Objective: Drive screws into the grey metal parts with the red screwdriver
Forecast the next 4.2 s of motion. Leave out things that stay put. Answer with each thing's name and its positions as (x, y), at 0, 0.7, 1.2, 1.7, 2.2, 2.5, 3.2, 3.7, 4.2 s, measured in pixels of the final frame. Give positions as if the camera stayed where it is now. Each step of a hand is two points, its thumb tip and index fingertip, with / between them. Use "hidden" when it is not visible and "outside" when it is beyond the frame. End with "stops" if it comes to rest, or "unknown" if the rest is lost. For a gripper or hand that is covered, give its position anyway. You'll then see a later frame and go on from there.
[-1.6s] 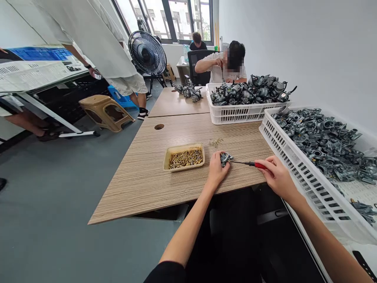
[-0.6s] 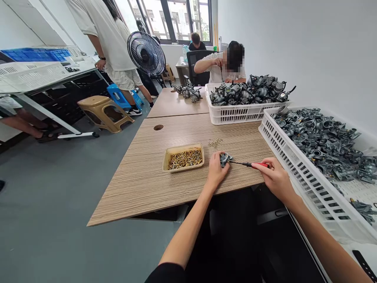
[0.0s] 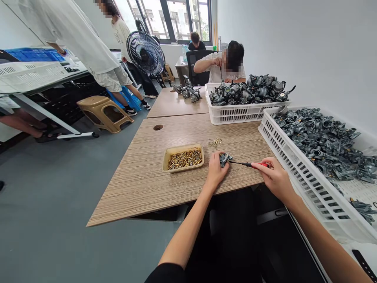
right hand: (261, 167)/(251, 164) (253, 170)/(255, 171) (256, 172)/(257, 168) (254, 170)/(258, 171) (255, 171)/(258, 169) (254, 170)/(259, 170) (254, 172)/(257, 167) (254, 171)/(257, 168) (256, 168)/(259, 169)

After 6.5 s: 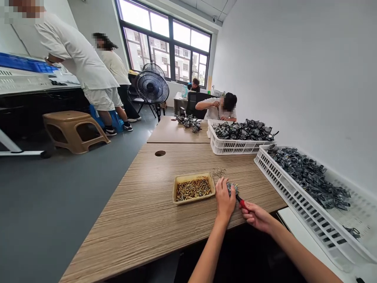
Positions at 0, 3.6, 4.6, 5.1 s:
red-handled screwdriver: (241, 202) hidden hidden (314, 171)
left hand: (231, 186)/(229, 179) (235, 195)/(233, 193) stops
right hand: (241, 203)/(242, 207) (319, 192)/(324, 191) (321, 198)/(326, 199) (298, 172)/(303, 168)

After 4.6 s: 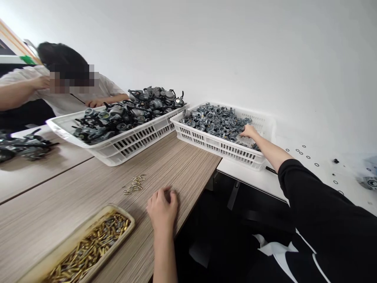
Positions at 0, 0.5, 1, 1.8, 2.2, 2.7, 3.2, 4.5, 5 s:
red-handled screwdriver: hidden (224, 117) (175, 172) (184, 171) (190, 168) stops
grey metal part: hidden (220, 129) (167, 185) (166, 188) (165, 188) (169, 187) (172, 186) stops
left hand: (171, 190)/(170, 188) (171, 191)/(171, 188) (176, 188)/(155, 179) (173, 188)/(155, 183) (174, 187)/(154, 183) (180, 184)/(160, 184) (153, 194)/(155, 187) (145, 186)/(145, 185) (145, 189)/(146, 187)
right hand: (240, 132)/(243, 131) (213, 126)/(217, 119) (165, 187)/(167, 178) (177, 179)/(178, 178) (186, 174)/(184, 174) stops

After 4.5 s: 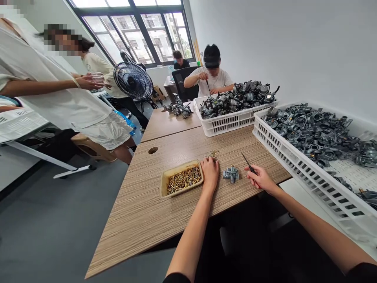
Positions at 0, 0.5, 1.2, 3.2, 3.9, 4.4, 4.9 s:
red-handled screwdriver: (252, 169) (251, 169) (251, 169) (251, 164) (258, 164) (249, 167) (246, 164)
grey metal part: (231, 174) (231, 174) (231, 174) (228, 163) stops
left hand: (215, 161)/(215, 160) (214, 163)/(215, 162) (224, 177)/(225, 175) (230, 166)/(230, 167) (227, 165)/(229, 165) stops
right hand: (246, 172)/(244, 170) (246, 173)/(244, 170) (245, 173)/(244, 170) (245, 168)/(245, 159) (259, 166)/(258, 164) (259, 170)/(248, 167) (255, 168)/(245, 166)

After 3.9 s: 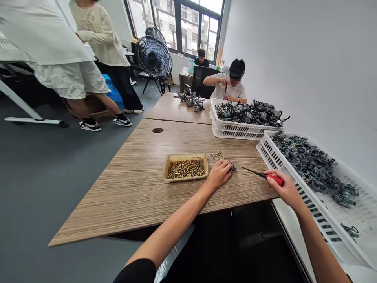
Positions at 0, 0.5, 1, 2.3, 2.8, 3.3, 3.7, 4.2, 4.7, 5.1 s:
red-handled screwdriver: (265, 175) (256, 176) (254, 173) (251, 172) (250, 173) (249, 173) (249, 172) (249, 173) (248, 173) (248, 170)
left hand: (231, 170)/(232, 170) (231, 170)/(233, 170) (232, 169)/(232, 170) (229, 171)/(231, 166) (228, 170)/(231, 166) (227, 169)/(230, 165) (227, 169)/(231, 165) (228, 169)/(231, 165) (227, 169)/(230, 165) (227, 171)/(226, 160)
right hand: (267, 177)/(264, 176) (264, 181)/(255, 176) (261, 178)/(252, 174) (254, 175)/(254, 175) (255, 178)/(253, 177) (253, 179)/(253, 175) (252, 176)/(255, 176) (252, 177)/(254, 176) (254, 179)/(251, 175) (252, 174)/(254, 175)

